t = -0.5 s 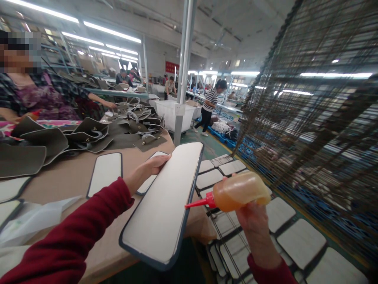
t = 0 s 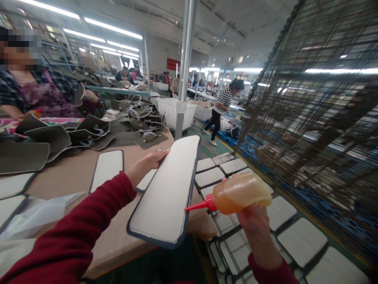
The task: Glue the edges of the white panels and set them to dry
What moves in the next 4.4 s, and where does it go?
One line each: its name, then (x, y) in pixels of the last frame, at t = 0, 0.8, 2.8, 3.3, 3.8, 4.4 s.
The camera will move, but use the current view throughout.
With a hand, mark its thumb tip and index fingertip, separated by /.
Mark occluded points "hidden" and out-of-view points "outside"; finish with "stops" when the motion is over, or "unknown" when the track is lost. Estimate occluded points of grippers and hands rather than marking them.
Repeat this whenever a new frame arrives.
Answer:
amber glue bottle with red nozzle: (239, 194) (237, 195) (229, 182) (201, 183) (217, 184) (209, 187)
white panel with dark border: (168, 192) (164, 182) hidden (185, 166) (197, 164) (192, 169)
left hand: (171, 151)/(176, 151) (162, 150)/(166, 149) unknown
right hand: (252, 200)/(246, 175) (249, 200)/(245, 179) (241, 184)/(232, 178) (212, 182)/(203, 177) (227, 183)/(218, 179) (222, 184)/(211, 180)

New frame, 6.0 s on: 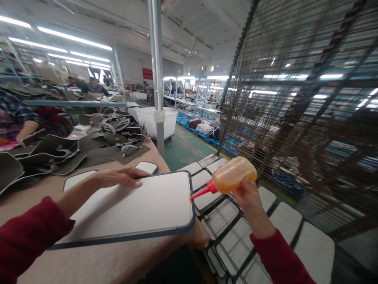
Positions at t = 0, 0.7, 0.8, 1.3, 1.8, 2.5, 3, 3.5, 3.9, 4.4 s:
amber glue bottle with red nozzle: (233, 175) (234, 183) (235, 184) (235, 185) (234, 186) (226, 187) (220, 188) (214, 189) (211, 191) (208, 197)
white panel with dark border: (131, 207) (128, 210) (128, 209) (126, 208) (136, 213) (142, 213) (148, 212) (149, 209) (150, 206) (151, 200)
left hand: (141, 185)/(154, 180) (139, 187)/(152, 183) (139, 187)/(152, 182) (136, 185)/(149, 180) (140, 189)/(151, 182) (145, 191)/(154, 186) (149, 188)/(158, 183) (150, 184)/(157, 180) (150, 181)/(156, 180) (150, 176)/(153, 178)
right hand: (243, 177)/(236, 166) (247, 185)/(234, 165) (247, 188)/(234, 165) (245, 188)/(240, 163) (242, 191)/(245, 175) (232, 190)/(237, 175) (224, 190)/(229, 175) (218, 190)/(224, 175) (216, 195)/(220, 178) (213, 202)/(217, 180)

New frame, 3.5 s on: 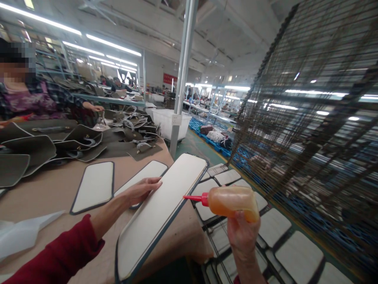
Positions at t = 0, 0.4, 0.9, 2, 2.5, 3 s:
amber glue bottle with red nozzle: (232, 203) (228, 204) (225, 210) (221, 173) (208, 202) (217, 181)
white panel with dark border: (161, 210) (162, 207) (164, 202) (169, 199) (172, 194) (173, 197)
left hand: (165, 185)/(171, 182) (166, 182)/(170, 182) (166, 177)/(167, 179) (173, 177)/(171, 176) (171, 179)/(173, 170) (173, 180)/(178, 173)
right hand: (237, 206)/(243, 190) (235, 210)/(238, 192) (231, 217)/(235, 194) (227, 175)/(234, 168) (210, 210)/(221, 192) (218, 183)/(230, 176)

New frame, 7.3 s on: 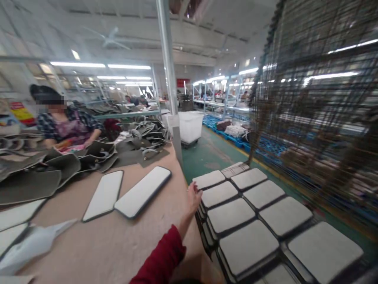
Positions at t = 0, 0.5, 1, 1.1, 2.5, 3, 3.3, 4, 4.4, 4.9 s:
amber glue bottle with red nozzle: hidden hidden (231, 231) (236, 235) (251, 211) (234, 223) (230, 227) (244, 227) (233, 225) (222, 236)
white panel with dark border: (144, 192) (145, 191) (136, 211) (134, 215) (133, 227) (80, 254) (71, 264) (58, 271) (59, 264) (55, 257)
left hand: (200, 193)/(197, 183) (149, 183)/(143, 180) (142, 207)/(145, 189) (140, 210)/(145, 191) (160, 211)/(173, 210) (139, 239)/(163, 240) (134, 247)/(157, 251) (130, 224)/(158, 222) (131, 218)/(156, 217) (131, 211)/(150, 214)

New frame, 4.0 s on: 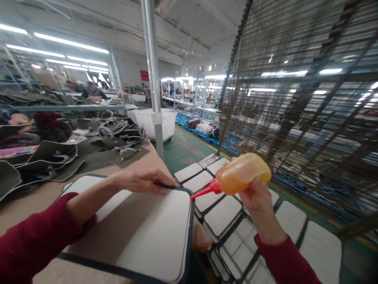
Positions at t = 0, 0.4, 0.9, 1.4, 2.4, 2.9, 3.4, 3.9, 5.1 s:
amber glue bottle with red nozzle: (242, 174) (235, 176) (232, 181) (233, 185) (239, 186) (234, 182) (226, 178) (218, 179) (218, 189)
white panel with dark border: (133, 230) (129, 228) (124, 225) (123, 222) (127, 221) (143, 220) (148, 221) (144, 223) (149, 212)
left hand: (167, 196)/(183, 193) (164, 194)/(180, 191) (163, 188)/(174, 190) (163, 186)/(172, 188) (157, 176)/(165, 171) (159, 179)/(165, 171) (156, 179)/(160, 172) (156, 176)/(158, 170) (154, 165)/(159, 160)
right hand: (253, 178)/(248, 159) (247, 179)/(241, 159) (244, 184)/(239, 162) (244, 188)/(233, 163) (248, 190)/(250, 173) (241, 185)/(242, 171) (231, 179)/(234, 168) (222, 181)/(225, 167) (225, 193)/(226, 166)

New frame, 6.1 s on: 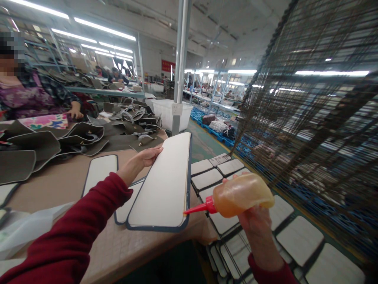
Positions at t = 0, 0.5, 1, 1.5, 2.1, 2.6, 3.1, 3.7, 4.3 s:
amber glue bottle with red nozzle: (241, 196) (243, 194) (243, 197) (225, 196) (201, 192) (211, 186) (208, 191) (257, 176) (254, 177)
white panel with dark border: (165, 184) (164, 178) (170, 172) (173, 169) (177, 164) (192, 171) (186, 173) (161, 184) (153, 186)
left hand: (164, 151)/(169, 147) (157, 151)/(160, 146) (152, 153)/(155, 148) unknown
right hand: (252, 202)/(248, 177) (253, 199)/(254, 179) (249, 201)/(257, 185) (229, 199)/(236, 187) (213, 190)/(206, 186) (220, 184)/(213, 180) (220, 187)/(211, 182) (271, 177)/(264, 168) (265, 179)/(262, 162)

